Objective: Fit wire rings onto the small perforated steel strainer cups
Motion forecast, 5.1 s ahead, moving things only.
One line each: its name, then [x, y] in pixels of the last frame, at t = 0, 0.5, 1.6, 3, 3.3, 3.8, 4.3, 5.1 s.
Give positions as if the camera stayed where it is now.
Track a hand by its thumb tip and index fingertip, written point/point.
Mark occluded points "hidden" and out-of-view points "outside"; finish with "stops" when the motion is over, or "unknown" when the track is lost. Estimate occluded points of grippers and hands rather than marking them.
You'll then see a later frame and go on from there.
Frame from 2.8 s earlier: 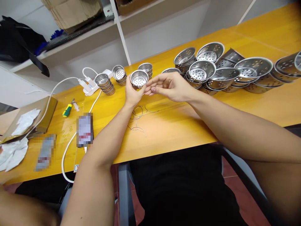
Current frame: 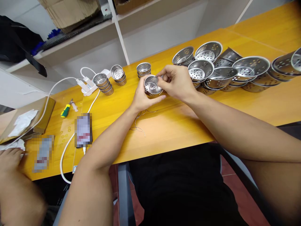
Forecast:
small perforated steel cup: [153, 86] [149, 87] [146, 84] [152, 92] [153, 93] [148, 93] [149, 94] [149, 90]
stack of small steel cups: [144, 70] [144, 70] [144, 70] [144, 70] [144, 70] [144, 70] [138, 78] [132, 83]
thin wire ring: [159, 83] [153, 87] [154, 83] hidden hidden hidden hidden hidden
left hand: [163, 97]/[153, 75] [159, 95]/[153, 80] [155, 89]/[146, 75] [158, 99]/[151, 87] [158, 101]/[152, 85] [142, 87]/[141, 76] [147, 83]/[142, 77] [142, 84]/[130, 75]
right hand: [152, 82]/[157, 80] [151, 90]/[152, 86] [152, 81]/[147, 82] [155, 76]/[147, 61] [157, 75]/[148, 68] [152, 99]/[144, 99] [152, 103]/[147, 102] [149, 100]/[144, 97]

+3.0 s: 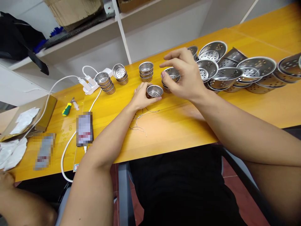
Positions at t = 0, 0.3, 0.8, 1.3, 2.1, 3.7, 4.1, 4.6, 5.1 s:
stack of small steel cups: [146, 72] [146, 72] [146, 72] [142, 77] [135, 82] [134, 84] stops
left hand: [160, 99]/[153, 87] [160, 101]/[154, 84] [144, 87]/[143, 75] [149, 83]/[144, 76] [144, 84]/[132, 74] [146, 81]/[133, 76] stops
right hand: [158, 75]/[150, 60] [160, 74]/[151, 67] [154, 99]/[146, 98] [153, 103]/[149, 101] [151, 99]/[146, 97] [165, 114]/[163, 114] [163, 114]/[161, 117] [159, 115]/[158, 116] [156, 110]/[153, 112]

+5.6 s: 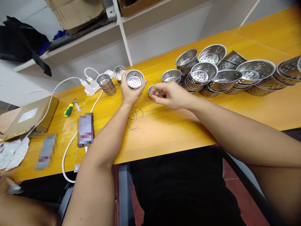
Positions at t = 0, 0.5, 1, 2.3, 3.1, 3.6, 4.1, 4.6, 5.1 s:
small perforated steel cup: [135, 80] [146, 79] [148, 81] [153, 87] [150, 86] [150, 87] [151, 86] [150, 87] [147, 84]
thin wire ring: [151, 95] [163, 68] [161, 73] [160, 83] [157, 86] [157, 87] [157, 87] [157, 88] [154, 84]
left hand: [148, 82]/[132, 72] [156, 89]/[141, 68] [157, 91]/[145, 73] [164, 96]/[153, 77] [160, 95]/[152, 79] [160, 95]/[152, 79] [160, 95]/[152, 79] [159, 95]/[152, 79] [156, 90]/[146, 75]
right hand: [149, 98]/[151, 98] [158, 74]/[161, 71] [157, 76]/[158, 75] [154, 85]/[156, 84] [155, 93]/[158, 89] [156, 96]/[159, 89] [156, 94]/[159, 90] [155, 95]/[158, 90] [153, 89]/[151, 83]

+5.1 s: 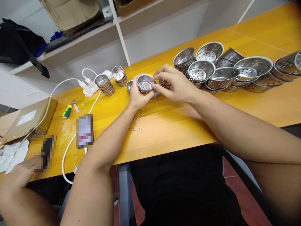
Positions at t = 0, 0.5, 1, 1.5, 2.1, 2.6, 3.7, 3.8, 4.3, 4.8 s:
small perforated steel cup: [145, 83] [146, 82] [146, 81] [151, 84] [151, 87] stops
small perforated steel cup: hidden hidden hidden hidden hidden hidden [133, 80] [133, 81] [135, 81] [140, 83]
thin wire ring: hidden hidden hidden hidden hidden hidden [139, 105] [138, 105] [148, 88] [153, 78]
left hand: [154, 89]/[144, 74] [154, 89]/[140, 70] [156, 88]/[141, 68] [158, 93]/[150, 77] [149, 93]/[140, 71] [141, 87]/[129, 79] [142, 85]/[128, 75] [143, 86]/[128, 75] [144, 85]/[131, 75] [152, 89]/[138, 74]
right hand: [150, 89]/[148, 83] [152, 89]/[144, 83] [153, 92]/[141, 83] [154, 91]/[151, 90] [153, 95]/[144, 94] [152, 92]/[145, 92] [148, 112]/[146, 114] [147, 108]/[143, 108] [145, 92]/[147, 92] [149, 79]/[153, 79]

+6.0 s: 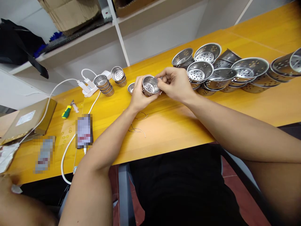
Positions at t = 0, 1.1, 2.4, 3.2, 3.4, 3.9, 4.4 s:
left hand: [160, 93]/[150, 77] [154, 94]/[150, 79] [156, 94]/[150, 78] [156, 94]/[152, 78] [156, 93]/[150, 76] [154, 91]/[145, 71] [153, 90]/[143, 70]
right hand: [151, 81]/[155, 81] [152, 87]/[151, 84] [151, 88]/[156, 84] [152, 90]/[156, 86] [150, 89]/[154, 81] [148, 89]/[146, 89] [152, 86]/[146, 75]

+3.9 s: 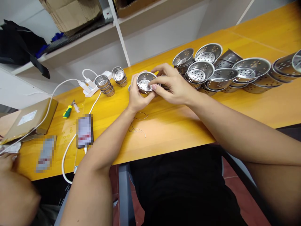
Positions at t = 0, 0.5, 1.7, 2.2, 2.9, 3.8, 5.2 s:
stack of small steel cups: [129, 89] [129, 89] [129, 89] [129, 89] [132, 84] [131, 81] [130, 80]
small perforated steel cup: [146, 82] [148, 81] [152, 82] stops
left hand: [155, 91]/[146, 72] [153, 91]/[143, 71] [154, 94]/[147, 75] [143, 90]/[135, 74] [140, 86]/[126, 76] stops
right hand: [149, 89]/[146, 89] [152, 86]/[147, 75] [155, 88]/[150, 90] [153, 87]/[147, 84] [140, 118]/[136, 109] [147, 108]/[145, 111] [145, 103]/[139, 105]

